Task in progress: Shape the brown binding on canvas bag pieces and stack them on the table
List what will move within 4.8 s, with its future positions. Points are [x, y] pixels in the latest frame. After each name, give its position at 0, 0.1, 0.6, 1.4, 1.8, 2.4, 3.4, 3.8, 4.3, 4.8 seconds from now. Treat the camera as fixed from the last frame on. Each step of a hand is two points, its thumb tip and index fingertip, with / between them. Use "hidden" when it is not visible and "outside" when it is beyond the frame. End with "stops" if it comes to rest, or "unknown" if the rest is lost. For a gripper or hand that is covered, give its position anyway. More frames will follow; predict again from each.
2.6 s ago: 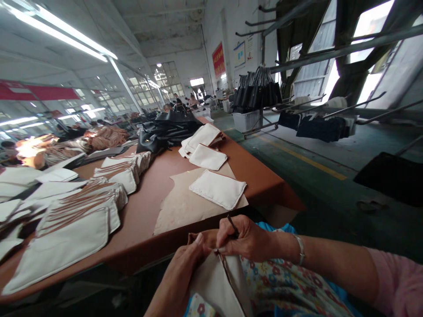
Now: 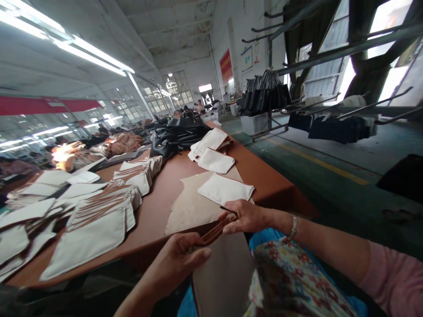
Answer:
white canvas pouch with brown binding: [223, 273] [223, 276] [229, 279] [231, 273] [232, 273] [230, 274] [239, 278] [234, 279] stops
thin dark metal tool: [229, 210] [220, 218] [229, 227] [226, 220] [231, 215] [243, 228] [241, 223] [243, 220] [238, 220] [239, 222]
left hand: [219, 250]/[214, 259] [225, 245]/[221, 257] [222, 255]/[219, 259] [223, 244]/[221, 256] [221, 239]/[222, 254] [219, 234]/[221, 250] [230, 251]/[221, 270] [214, 233]/[224, 258] [224, 250]/[220, 262] [209, 255]/[212, 248]
right hand: [224, 234]/[220, 224] [217, 239]/[208, 231] [222, 257]/[222, 245] [222, 253]/[225, 245] [225, 240]/[221, 241] [229, 246]/[223, 246] [230, 250]/[234, 255] [233, 247]/[236, 251] [228, 245]/[232, 249] [230, 254]/[222, 253]

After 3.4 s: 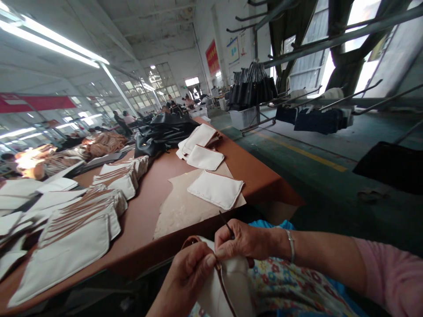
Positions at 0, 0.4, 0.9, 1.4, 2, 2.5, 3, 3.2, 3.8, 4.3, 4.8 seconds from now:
thin dark metal tool: [227, 225] [230, 221] [226, 221] [226, 223] [227, 230] [231, 222] [227, 222] [226, 220] [224, 222] [223, 222] [222, 256]
left hand: [216, 256]/[208, 276] [199, 239]/[211, 264] [210, 255]/[207, 267] [195, 261]/[198, 254] [201, 267]/[209, 265] [196, 265]/[199, 266] [212, 251]/[210, 268] [211, 261]/[213, 266] [208, 263]/[209, 268] [207, 267]/[206, 269] [217, 261]/[214, 264]
right hand: [216, 255]/[221, 259] [219, 252]/[224, 254] [215, 249]/[220, 252] [218, 257]/[210, 256] [219, 260]/[212, 259] [223, 251]/[216, 253] [219, 251]/[220, 256] [216, 247]/[220, 254] [216, 251]/[219, 253] [215, 238]/[216, 235] [230, 261]/[251, 277]

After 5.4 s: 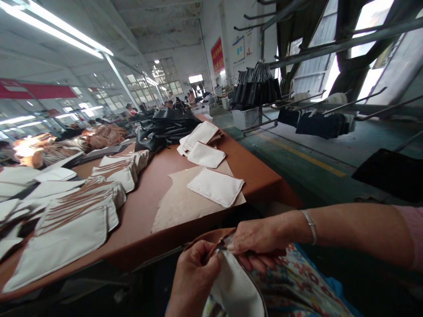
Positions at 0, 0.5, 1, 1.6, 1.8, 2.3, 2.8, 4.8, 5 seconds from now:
white canvas pouch with brown binding: [235, 280] [246, 287] [241, 283] [242, 282] [234, 281] [227, 275] [225, 283] [187, 131] [194, 130]
thin dark metal tool: [225, 245] [213, 228] [233, 241] [231, 207] [226, 223] [229, 223] [239, 241] hidden [222, 178]
left hand: [222, 254]/[219, 263] [238, 267]/[234, 274] [230, 260]/[225, 263] [234, 257]/[231, 267] [225, 251]/[227, 263] [218, 254]/[223, 255] [221, 252]/[215, 273] unknown
right hand: [231, 254]/[252, 270] [221, 237]/[242, 256] [244, 256]/[263, 261] [233, 229]/[227, 225] [234, 248]/[223, 244] [224, 248]/[222, 245] [231, 258]/[223, 255] [214, 159]/[216, 158] [223, 182]/[225, 176]

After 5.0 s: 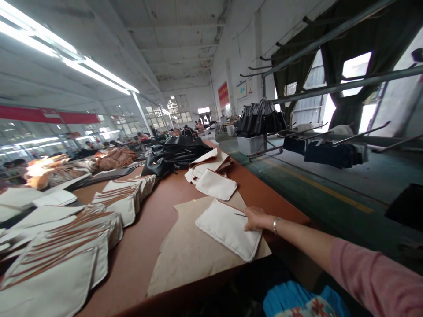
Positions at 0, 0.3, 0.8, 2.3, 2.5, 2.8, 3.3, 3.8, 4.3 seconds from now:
white canvas pouch with brown binding: [229, 229] [229, 230] [253, 295] outside outside outside outside outside outside
thin dark metal tool: [241, 215] [243, 211] [219, 230] [260, 297] [262, 290] [265, 295] [263, 293] [258, 287] [271, 300]
right hand: [242, 220]/[243, 213] [247, 231]/[250, 218] [222, 254]/[224, 245] outside outside outside outside outside outside

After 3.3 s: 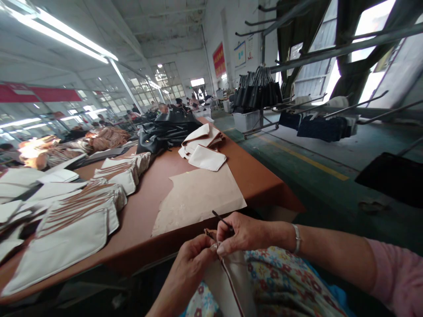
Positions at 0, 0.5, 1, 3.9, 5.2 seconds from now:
white canvas pouch with brown binding: [229, 282] [228, 284] [227, 287] [237, 296] [243, 290]
thin dark metal tool: [221, 220] [221, 219] [227, 224] [233, 288] [229, 234]
left hand: [219, 248]/[220, 257] [222, 248]/[219, 261] [218, 253]/[214, 265] [223, 274]/[228, 275] unknown
right hand: [220, 255]/[223, 247] [223, 251]/[222, 248] [224, 251]/[218, 251] [231, 267]/[231, 266] [230, 264]/[237, 258]

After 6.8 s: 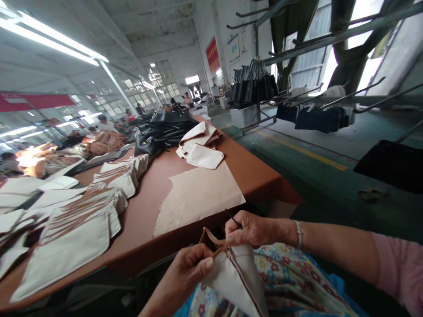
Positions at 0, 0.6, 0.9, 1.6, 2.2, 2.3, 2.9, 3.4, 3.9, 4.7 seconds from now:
white canvas pouch with brown binding: [235, 278] [201, 232] [202, 239] [190, 252] [212, 271] [212, 269] [214, 271] [215, 275] [215, 276] [214, 286]
thin dark metal tool: [233, 219] [210, 219] [210, 214] [189, 219] [210, 220] [211, 222] [213, 216] [218, 222] [222, 241] [215, 245]
left hand: [217, 260]/[215, 272] [215, 247]/[213, 255] unknown
right hand: [226, 244]/[234, 247] [208, 244]/[197, 227] [208, 244]/[212, 240] [182, 236]/[187, 240] [207, 251]/[208, 245] [207, 244]/[209, 246] [206, 238]/[208, 239] [216, 248]/[217, 253] [221, 247]/[216, 247] [225, 255]/[221, 257]

